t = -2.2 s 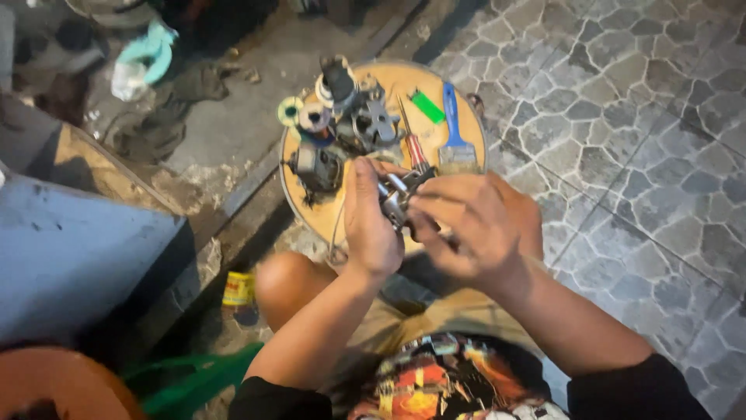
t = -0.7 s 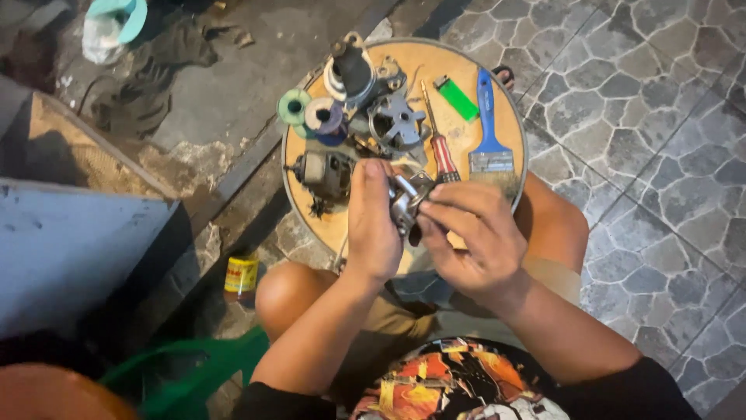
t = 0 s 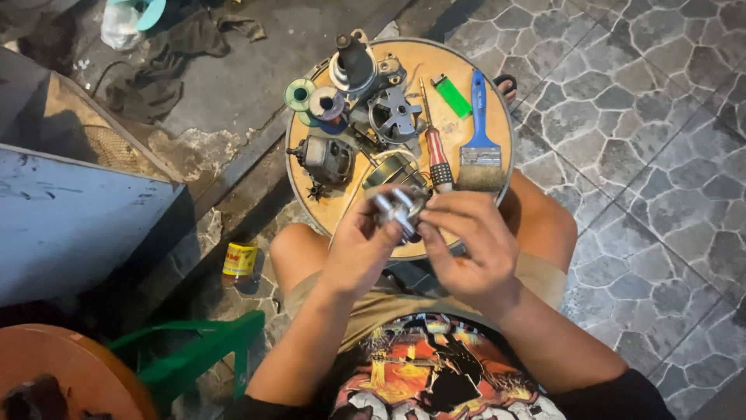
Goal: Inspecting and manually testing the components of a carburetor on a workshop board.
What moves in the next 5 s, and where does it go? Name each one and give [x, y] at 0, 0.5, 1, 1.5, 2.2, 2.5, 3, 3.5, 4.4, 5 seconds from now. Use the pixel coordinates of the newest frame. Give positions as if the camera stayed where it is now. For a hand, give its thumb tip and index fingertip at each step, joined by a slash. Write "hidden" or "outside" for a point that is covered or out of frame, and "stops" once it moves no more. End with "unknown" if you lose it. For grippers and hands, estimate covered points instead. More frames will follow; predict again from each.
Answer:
silver metal carburetor part: [399, 211] [382, 218] [385, 202] [380, 209] [367, 211] [377, 209] [382, 201] [383, 199] [385, 209] [387, 204]
dark piece of sandpaper: [422, 203] [397, 210] [395, 196] [392, 183] [381, 204] [396, 188] [398, 191] [400, 193] [426, 173] [413, 191]
left hand: [405, 229]/[404, 186] [380, 227]/[378, 199] [387, 211]/[385, 184] [379, 220]/[382, 193] [363, 220]/[369, 195] [370, 217]/[374, 193] [380, 212]/[381, 187] [378, 213]/[378, 186] [378, 219]/[379, 191] [366, 203]/[387, 188]
right hand: [424, 221]/[422, 218] [393, 241]/[392, 232] [405, 199]/[405, 194] [395, 206]/[392, 197] [377, 244]/[374, 234] [399, 210]/[393, 202] [403, 217]/[400, 209] [396, 239]/[393, 222] [408, 211]/[404, 204] [409, 209]/[414, 194]

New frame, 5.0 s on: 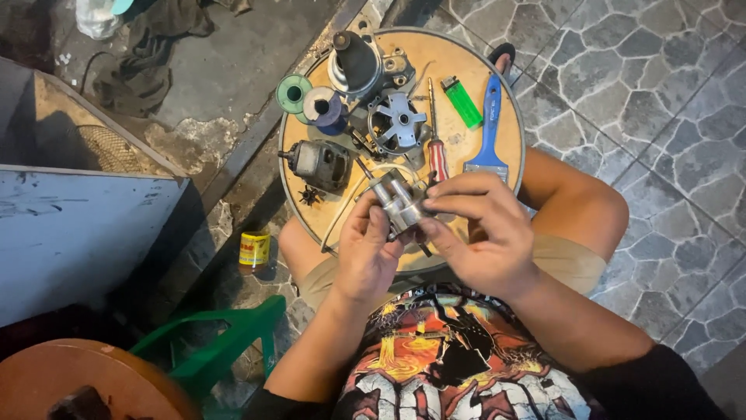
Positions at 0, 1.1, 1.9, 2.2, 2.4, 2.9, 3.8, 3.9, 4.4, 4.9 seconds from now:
silver metal carburetor part: [397, 204] [391, 220] [394, 209] [390, 204] [383, 200] [395, 198] [391, 196] [392, 196] [397, 208] [402, 197]
dark piece of sandpaper: [427, 198] [456, 192] [452, 195] [427, 199] [415, 204] [426, 196] [398, 196] [398, 199] [405, 193] [407, 201]
left hand: [376, 207]/[396, 185] [408, 249]/[392, 208] [366, 233]/[387, 180] [341, 215]/[394, 183] [334, 213]/[390, 182] [397, 225]/[388, 178] [374, 204]/[381, 196] [375, 203]/[381, 193] [383, 211]/[386, 196] [386, 202]/[392, 190]
right hand: [424, 217]/[428, 202] [469, 172]/[475, 152] [448, 192]/[450, 177] [426, 209]/[430, 188] [413, 217]/[413, 201] [434, 202]/[431, 196] [396, 240]/[394, 216] [408, 228]/[402, 212] [415, 224]/[409, 210] [405, 229]/[407, 218]

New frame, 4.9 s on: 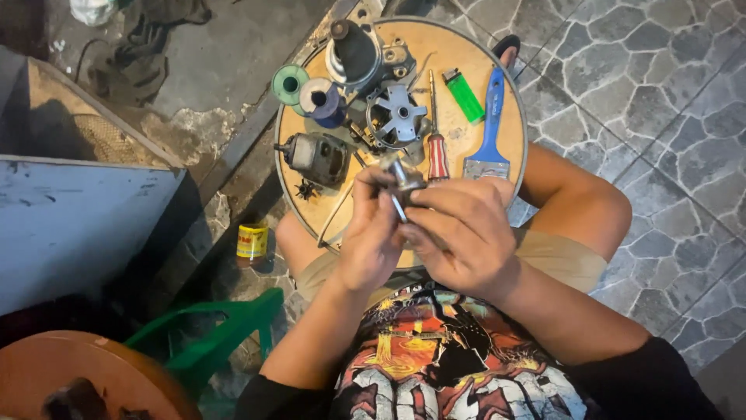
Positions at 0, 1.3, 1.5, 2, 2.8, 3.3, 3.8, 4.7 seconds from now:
silver metal carburetor part: [401, 192] [401, 193] [399, 191] [400, 195] [397, 197] [403, 201] [401, 208] [399, 206]
dark piece of sandpaper: [406, 197] [421, 190] [420, 188] [417, 184] [412, 189] [433, 197] [428, 192] [419, 183]
left hand: [385, 197]/[391, 185] [375, 200]/[394, 156] [377, 198]/[395, 155] [380, 208]/[393, 168] [377, 210]/[391, 169] [385, 217]/[392, 170] [378, 215]/[389, 171] [376, 212]/[390, 167]
right hand: [404, 225]/[406, 214] [417, 216]/[418, 193] [412, 225]/[411, 198] [413, 248]/[409, 203] [410, 263]/[404, 222] [432, 239]/[417, 216] [423, 248]/[410, 206] [416, 252]/[412, 202]

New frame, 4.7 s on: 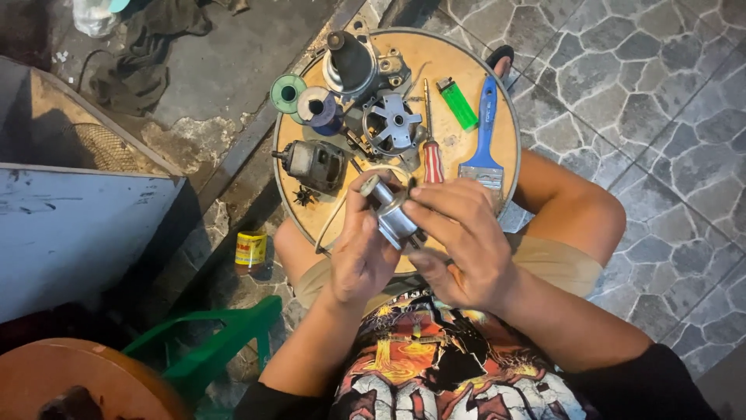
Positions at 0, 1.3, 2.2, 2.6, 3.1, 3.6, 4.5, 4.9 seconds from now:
silver metal carburetor part: [393, 212] [404, 195] [406, 209] [402, 205] [401, 204] [401, 205] [406, 210] [399, 206]
dark piece of sandpaper: [411, 189] [424, 174] [429, 183] [436, 174] [420, 191] [422, 195] [431, 188] [441, 173]
left hand: [371, 218]/[384, 174] [395, 214]/[386, 158] [409, 238]/[393, 171] [406, 234]/[392, 166] [408, 235]/[397, 168] [408, 240]/[397, 175] stops
right hand: [410, 257]/[405, 207] [420, 211]/[412, 193] [424, 241]/[420, 204] [426, 251]/[417, 217] [423, 253]/[412, 221] [421, 258]/[413, 234] [429, 241]/[421, 208] [420, 249]/[411, 222]

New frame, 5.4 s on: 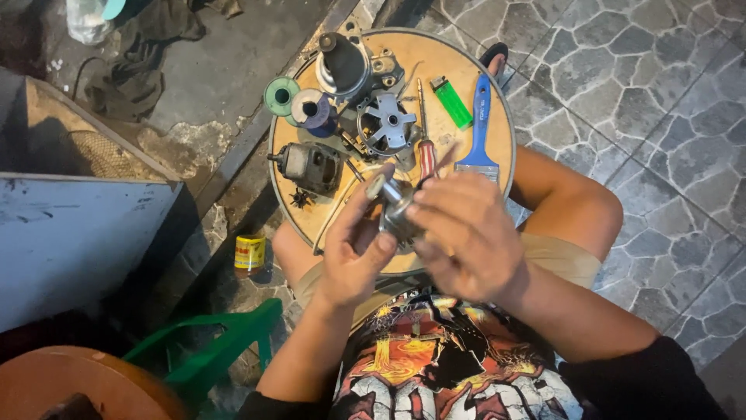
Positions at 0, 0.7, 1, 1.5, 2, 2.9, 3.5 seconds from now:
dark piece of sandpaper: [438, 169] [406, 188] [424, 177] [419, 185] [415, 192] [427, 177] [408, 192]
right hand: [418, 248]/[410, 218] [409, 271]/[399, 242] [421, 243]/[408, 215] [417, 256]/[406, 224] [411, 265]/[400, 235] [418, 242]/[403, 215] [404, 266]/[393, 234]

